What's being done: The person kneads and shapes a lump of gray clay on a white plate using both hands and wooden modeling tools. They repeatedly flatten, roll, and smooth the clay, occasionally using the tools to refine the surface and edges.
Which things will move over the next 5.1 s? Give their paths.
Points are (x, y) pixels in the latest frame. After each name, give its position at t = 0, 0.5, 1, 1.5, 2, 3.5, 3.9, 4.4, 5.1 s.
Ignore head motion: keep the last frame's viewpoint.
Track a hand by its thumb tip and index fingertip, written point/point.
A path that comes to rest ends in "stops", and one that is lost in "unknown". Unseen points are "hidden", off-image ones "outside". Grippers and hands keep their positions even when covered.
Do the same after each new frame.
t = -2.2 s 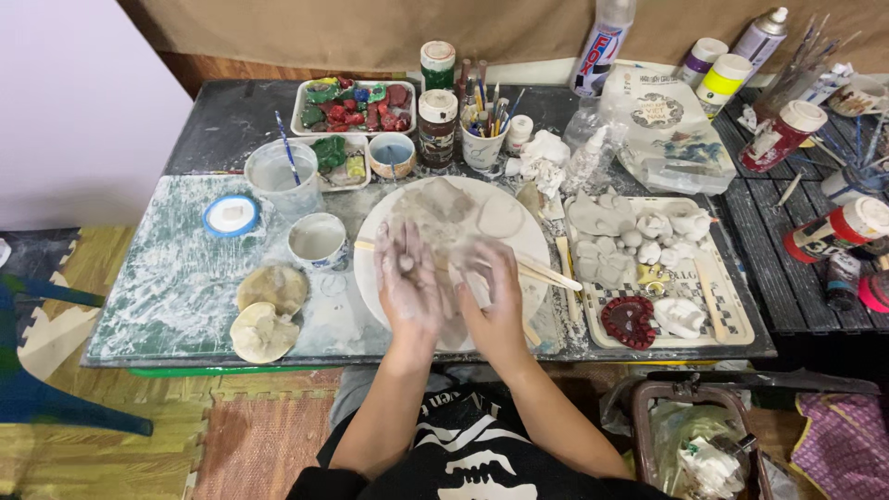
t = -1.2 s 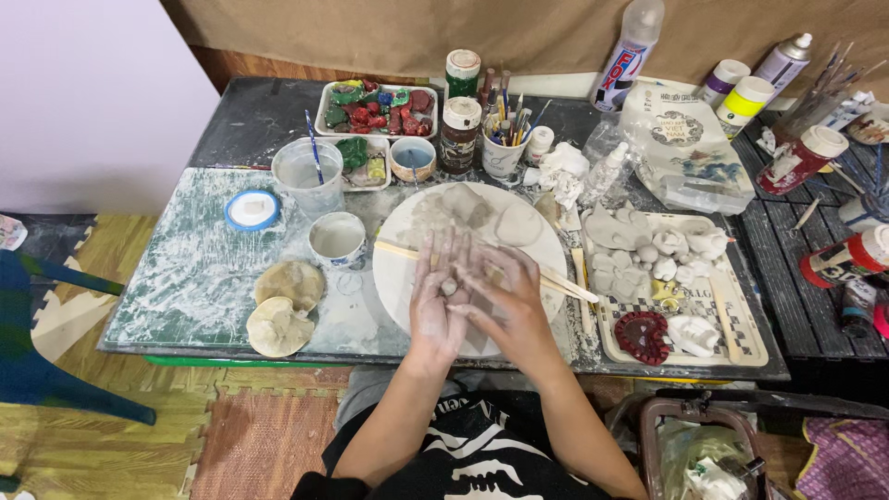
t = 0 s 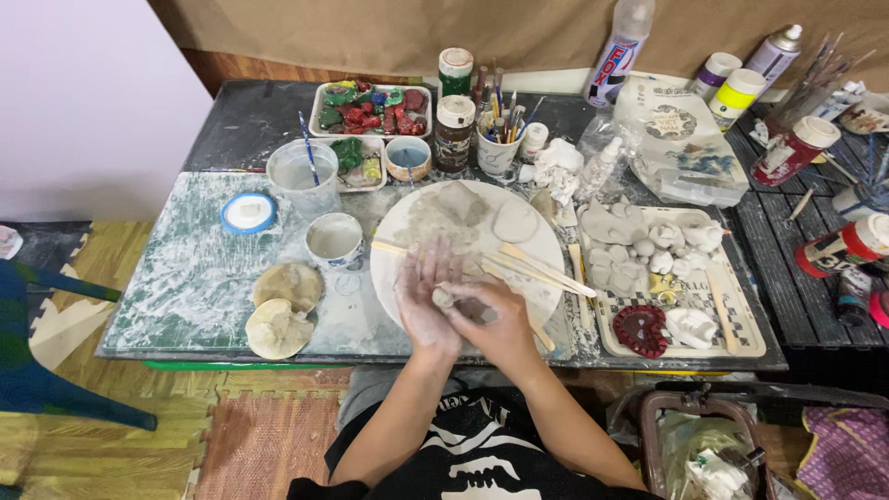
small gray clay ball: (443, 296) (397, 298) (352, 300) (308, 302) (320, 298) hidden hidden hidden hidden
left hand: (404, 268)/(417, 243) (420, 264)/(412, 239) (435, 288)/(412, 234) (273, 286)/(279, 258) (287, 291)/(293, 258) (435, 254)/(459, 231) (465, 249)/(491, 228) (485, 262)/(507, 251) (454, 241)/(482, 232)
right hand: (449, 312)/(451, 290) (443, 322)/(430, 288) (443, 288)/(448, 237) (351, 267)/(327, 240) (321, 266)/(307, 247) (451, 263)/(443, 211) (471, 234)/(491, 170) (470, 247)/(497, 166) (464, 275)/(461, 215)

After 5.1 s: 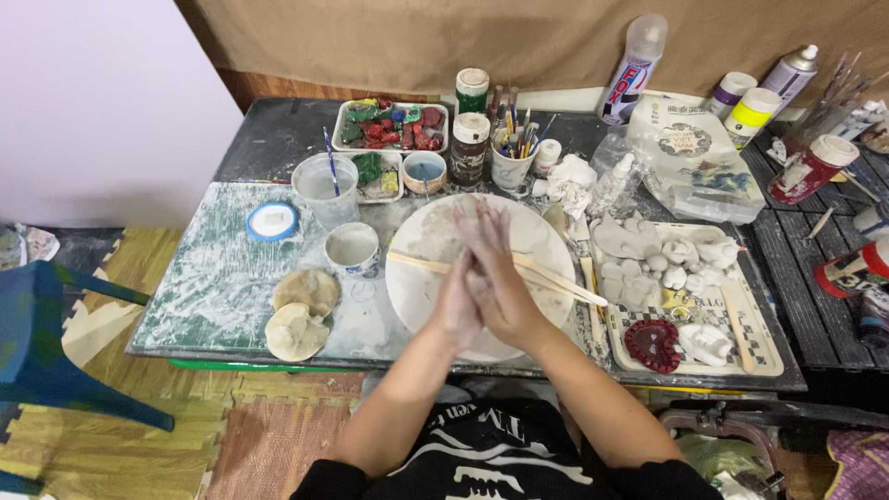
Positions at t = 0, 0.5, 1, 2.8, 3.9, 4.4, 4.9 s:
left hand: (461, 244)/(490, 236) (449, 268)/(442, 225) (470, 269)/(490, 255) (474, 286)/(483, 262) (438, 243)/(504, 232) (483, 260)/(517, 236) (479, 278)/(495, 245)
right hand: (469, 275)/(466, 217) (421, 332)/(432, 256) (462, 273)/(477, 203) (465, 272)/(477, 205) (484, 278)/(485, 224) (485, 280)/(525, 222) (449, 294)/(478, 209)

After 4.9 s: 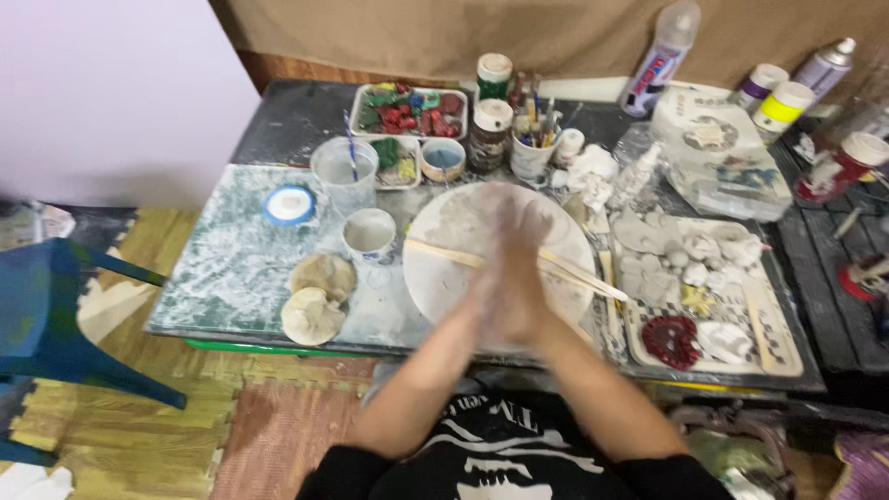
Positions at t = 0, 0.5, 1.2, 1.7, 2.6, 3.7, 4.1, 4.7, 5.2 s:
left hand: (502, 272)/(518, 239) (497, 253)/(514, 239) (475, 231)/(503, 210) (498, 259)/(513, 237) (479, 239)/(508, 225) (511, 254)/(529, 233) (494, 242)/(527, 226) (442, 236)/(489, 216) (401, 315)/(396, 272)
right hand: (475, 286)/(507, 201) (499, 260)/(523, 190) (512, 250)/(542, 191) (470, 290)/(501, 208) (458, 286)/(461, 221) (475, 334)/(508, 226) (466, 268)/(462, 203) (453, 262)/(468, 200) (400, 290)/(391, 222)

